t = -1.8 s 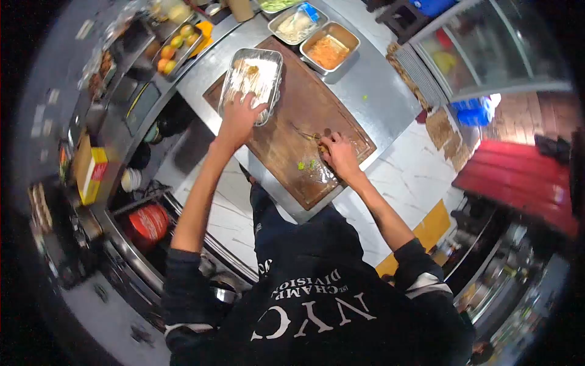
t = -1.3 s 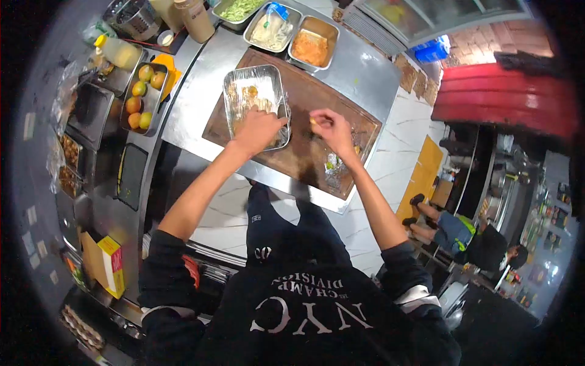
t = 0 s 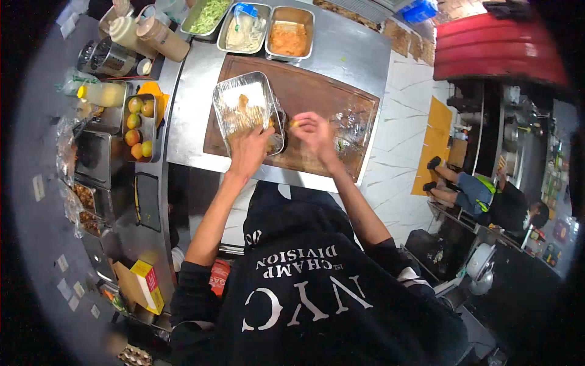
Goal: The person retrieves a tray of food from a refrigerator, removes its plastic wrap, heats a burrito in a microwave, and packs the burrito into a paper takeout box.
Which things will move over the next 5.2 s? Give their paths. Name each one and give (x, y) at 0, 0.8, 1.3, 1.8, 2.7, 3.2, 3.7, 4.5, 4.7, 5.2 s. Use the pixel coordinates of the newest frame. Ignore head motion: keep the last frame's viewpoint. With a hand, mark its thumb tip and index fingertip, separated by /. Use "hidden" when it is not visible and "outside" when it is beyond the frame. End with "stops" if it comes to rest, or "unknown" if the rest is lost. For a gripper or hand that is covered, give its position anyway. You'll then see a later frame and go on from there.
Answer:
metal tray of chicken covered in plastic wrap: (249, 113) (248, 117) (264, 133) (378, 173) (462, 156) (417, 74) (366, 48) (364, 47) (364, 47) (368, 41)
left hand: (262, 143)/(270, 133) (228, 137)/(221, 130) (240, 155)/(232, 152) (356, 183)/(351, 178) (447, 161)/(444, 156) (408, 87)/(406, 84) (359, 54)/(353, 50) (388, 79)/(385, 70) (388, 81)/(385, 73) (390, 67)/(385, 69)
right hand: (296, 129)/(297, 121) (308, 154)/(309, 146) (295, 162)/(298, 154) (411, 218)/(407, 213) (428, 165)/(428, 160) (444, 125)/(446, 116) (434, 71)/(430, 63) (388, 39)/(378, 39) (387, 36)/(379, 37) (391, 37)/(382, 33)

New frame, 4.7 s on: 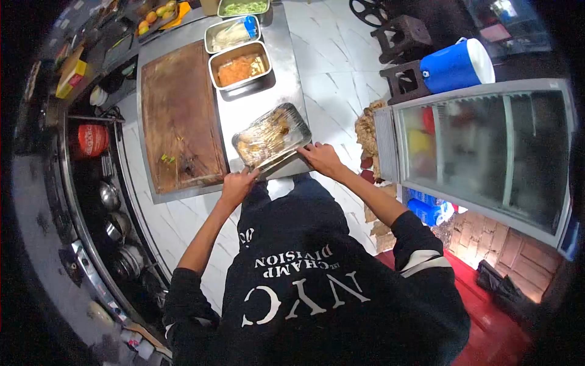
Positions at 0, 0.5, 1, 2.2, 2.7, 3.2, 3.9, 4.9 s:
left hand: (252, 180)/(257, 171) (263, 172)/(257, 168) (259, 167)/(245, 160) (247, 164)/(235, 152) (248, 157)/(233, 122) (242, 155)/(230, 124) (249, 172)/(252, 163) (259, 182)/(270, 161)
right hand: (309, 158)/(298, 148) (307, 160)/(301, 146) (295, 149)/(312, 121) (305, 146)/(309, 120) (297, 145)/(295, 105) (301, 142)/(299, 106) (297, 159)/(294, 153) (286, 176)/(283, 169)

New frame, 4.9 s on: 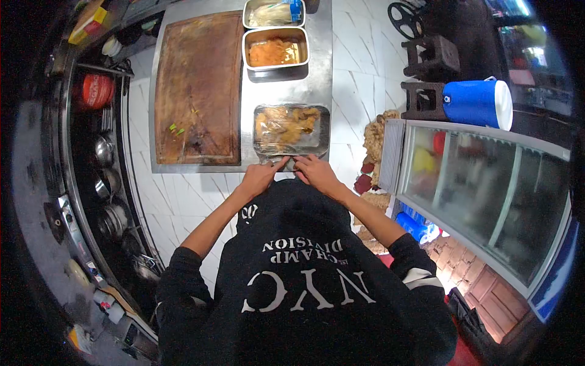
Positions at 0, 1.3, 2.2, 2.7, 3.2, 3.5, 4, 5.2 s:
left hand: (270, 174)/(286, 155) (255, 174)/(265, 160) (289, 169)/(292, 156) (306, 157)/(309, 142) (339, 130)/(343, 127) (369, 116)/(371, 115) (426, 90)/(423, 90) (202, 244)/(203, 235)
right hand: (299, 173)/(297, 166) (311, 171)/(303, 160) (309, 160)/(308, 151) (302, 177)/(299, 166) (339, 166)/(333, 148) (369, 151)/(365, 129) (421, 116)/(413, 103) unknown

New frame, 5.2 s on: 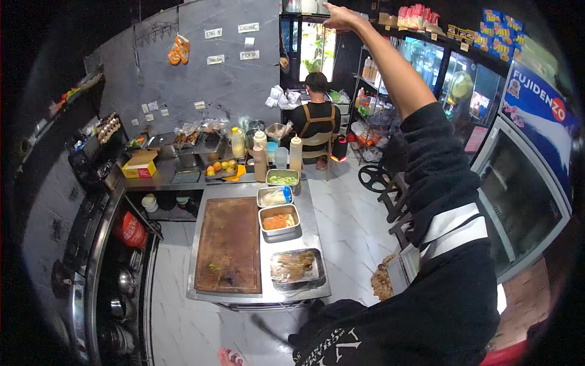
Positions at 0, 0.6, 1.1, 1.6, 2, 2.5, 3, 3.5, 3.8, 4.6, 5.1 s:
left hand: (225, 346)/(225, 344) (234, 332)/(235, 329) (237, 333)/(239, 330) (234, 346)/(235, 343) (234, 347)/(237, 345) (244, 335)/(237, 328) (255, 324)/(251, 321) (255, 319)/(255, 318) (235, 323)/(235, 321) outside/(167, 364) outside
right hand: (328, 25)/(324, 5) (326, 33)/(323, 14) (331, 47)/(328, 24) (332, 43)/(328, 20) (331, 34)/(328, 9) (333, 36)/(331, 13) (331, 41)/(333, 23) (313, 64)/(317, 49) (278, 227)/(276, 212) (204, 315)/(201, 305) (160, 316)/(160, 314)

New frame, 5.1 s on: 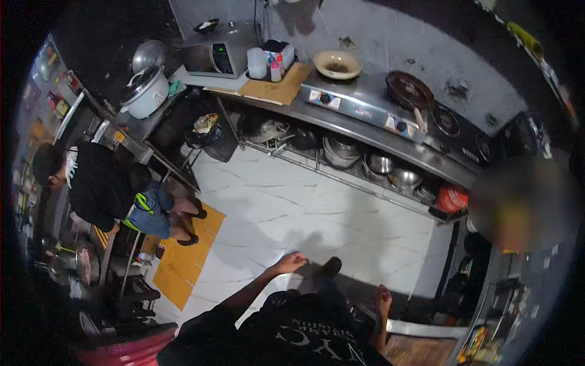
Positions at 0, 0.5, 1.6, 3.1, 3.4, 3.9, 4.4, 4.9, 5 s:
left hand: (305, 263)/(304, 260) (253, 249)/(254, 250) (234, 168)/(233, 169) (256, 54)/(259, 54) (248, 50)/(252, 50) (217, 49)/(215, 56) stops
right hand: (379, 290)/(380, 285) (363, 215)/(362, 209) (320, 157)/(319, 156) (248, 203)/(254, 207) (280, 230)/(297, 238) (268, 182)/(279, 182) (244, 179)/(249, 182) (245, 172)/(250, 172) (247, 173)/(252, 174)

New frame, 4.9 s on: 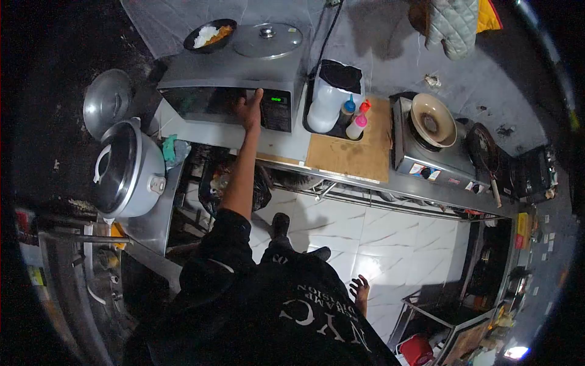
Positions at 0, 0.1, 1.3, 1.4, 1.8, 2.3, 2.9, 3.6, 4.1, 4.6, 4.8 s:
microwave door: (208, 104) (208, 104) (185, 170) (182, 171) (185, 168) (189, 165) (186, 164) (201, 134) hidden hidden hidden
wrapped burrito: hidden hidden hidden hidden (217, 90) (224, 91) (213, 94) (300, 204) (410, 302) (460, 306) (469, 303)
left hand: (261, 90)/(252, 99) (260, 89)/(252, 100) (191, 180)/(168, 184) (186, 184)/(162, 187) (193, 208)/(173, 206) (187, 221)/(171, 220) (187, 223)/(176, 221) (250, 175)/(243, 165) (384, 201)/(382, 190) (418, 228)/(415, 226) (477, 282)/(473, 283)
right hand: (359, 280)/(359, 275) (360, 280)/(361, 275) (344, 212)/(342, 202) (300, 202)/(294, 187) (227, 90)/(228, 82) (229, 92)/(231, 87) (214, 100)/(218, 98) (298, 206)/(295, 197) (416, 304)/(415, 289) (465, 308)/(462, 298) (475, 304)/(472, 297)

